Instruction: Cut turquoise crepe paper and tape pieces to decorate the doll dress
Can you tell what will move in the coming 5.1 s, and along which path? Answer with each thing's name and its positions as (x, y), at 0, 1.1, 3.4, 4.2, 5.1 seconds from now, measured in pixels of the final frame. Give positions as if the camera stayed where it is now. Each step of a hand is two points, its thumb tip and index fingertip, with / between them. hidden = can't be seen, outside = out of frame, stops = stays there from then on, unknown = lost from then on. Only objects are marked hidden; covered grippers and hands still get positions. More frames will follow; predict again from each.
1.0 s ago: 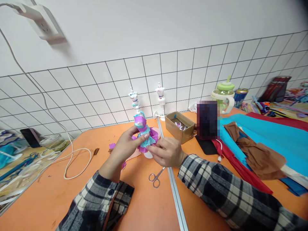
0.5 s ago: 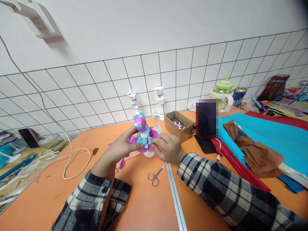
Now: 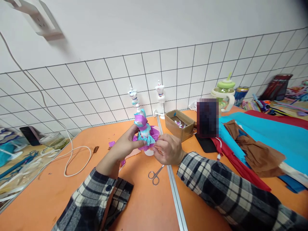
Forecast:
left hand: (148, 141)/(148, 123) (149, 134)/(149, 125) unknown
right hand: (155, 146)/(154, 145) (154, 146)/(151, 145) (152, 164)/(153, 155) (155, 159)/(155, 157) (163, 191)/(158, 170)

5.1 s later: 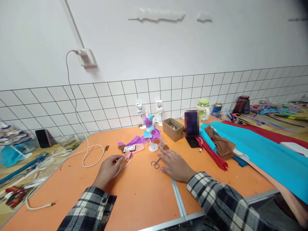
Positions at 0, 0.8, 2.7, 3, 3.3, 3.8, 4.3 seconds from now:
folded turquoise crepe paper strip: (208, 138) (206, 129) (198, 136) (148, 154) (148, 168) (151, 161) (141, 181)
left hand: (123, 158)/(123, 159) (122, 156)/(124, 158) (156, 168)/(160, 163) (146, 144)/(150, 142) (155, 157)/(159, 160) (151, 150)/(154, 151) (151, 159)/(153, 164)
right hand: (162, 170)/(159, 158) (197, 132)/(198, 129) (215, 145)/(219, 144) (171, 166)/(170, 161) (159, 150)/(157, 148) (156, 141)/(157, 143) (161, 153)/(160, 154)

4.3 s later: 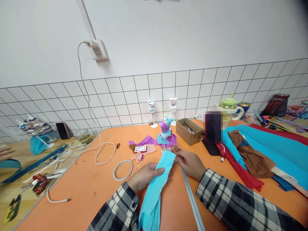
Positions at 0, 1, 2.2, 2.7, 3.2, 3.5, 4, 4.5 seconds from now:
small metal scissors: hidden (169, 171) (174, 185) (173, 187) (174, 186) (173, 184) (174, 186) (174, 187)
folded turquoise crepe paper strip: (155, 191) (146, 179) (144, 192) (147, 198) stops
left hand: (166, 166)/(167, 171) (148, 158)/(152, 160) (162, 172)/(157, 176) (168, 181)/(163, 183) (167, 181)/(165, 183) (166, 178)/(161, 180) (166, 179)/(161, 184) (166, 181)/(158, 185)
right hand: (176, 158)/(174, 159) (179, 177)/(176, 177) (173, 194)/(175, 193) (172, 198)/(172, 195) (172, 199)/(172, 194) (173, 197)/(173, 194) (173, 198)/(175, 197) (173, 199)/(172, 196)

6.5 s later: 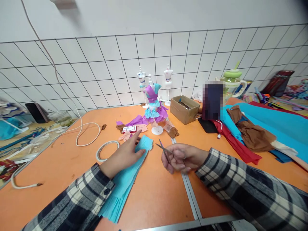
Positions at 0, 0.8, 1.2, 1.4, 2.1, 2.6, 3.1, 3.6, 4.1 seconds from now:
small metal scissors: (165, 151) (177, 184) (163, 146) (159, 145) (157, 151) (166, 174) (165, 182) (168, 172) (167, 184)
folded turquoise crepe paper strip: (127, 178) (126, 189) stops
left hand: (145, 147)/(144, 133) (153, 168)/(155, 176) (149, 147)/(148, 150) (160, 153)/(154, 158) (153, 150)/(150, 152) (146, 146)/(149, 139) (150, 176)/(152, 180) (148, 163)/(150, 165) (150, 182)/(153, 189)
right hand: (172, 155)/(165, 166) (179, 186)/(187, 204) (163, 155)/(165, 146) (162, 153)/(166, 146) (163, 156)/(164, 149) (169, 172)/(164, 196) (170, 178)/(169, 202) (174, 165)/(173, 193) (175, 183)/(174, 203)

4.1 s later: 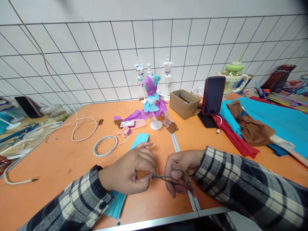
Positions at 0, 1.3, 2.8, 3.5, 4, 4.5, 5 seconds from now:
small metal scissors: (166, 178) (167, 172) (174, 152) (166, 171) (173, 165) (172, 158) (164, 149)
folded turquoise crepe paper strip: (119, 198) (119, 198) (119, 198) (119, 198) (119, 198) (119, 198) (121, 178)
left hand: (149, 177)/(152, 183) (148, 171)/(155, 177) (147, 157)/(158, 147) (149, 168)/(155, 170) (138, 138)/(138, 139) (124, 127)/(129, 138) (146, 149)/(136, 148)
right hand: (174, 177)/(173, 196) (172, 173)/(173, 187) (182, 147)/(180, 166) (172, 171)/(172, 184) (185, 156)/(179, 189) (182, 150)/(175, 180) (164, 152)/(160, 162)

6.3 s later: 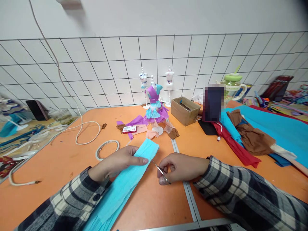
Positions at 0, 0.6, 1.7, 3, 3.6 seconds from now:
left hand: (150, 162)/(145, 165) (154, 164)/(148, 167) (151, 165)/(142, 169) (155, 163)/(150, 169) (153, 163)/(149, 170)

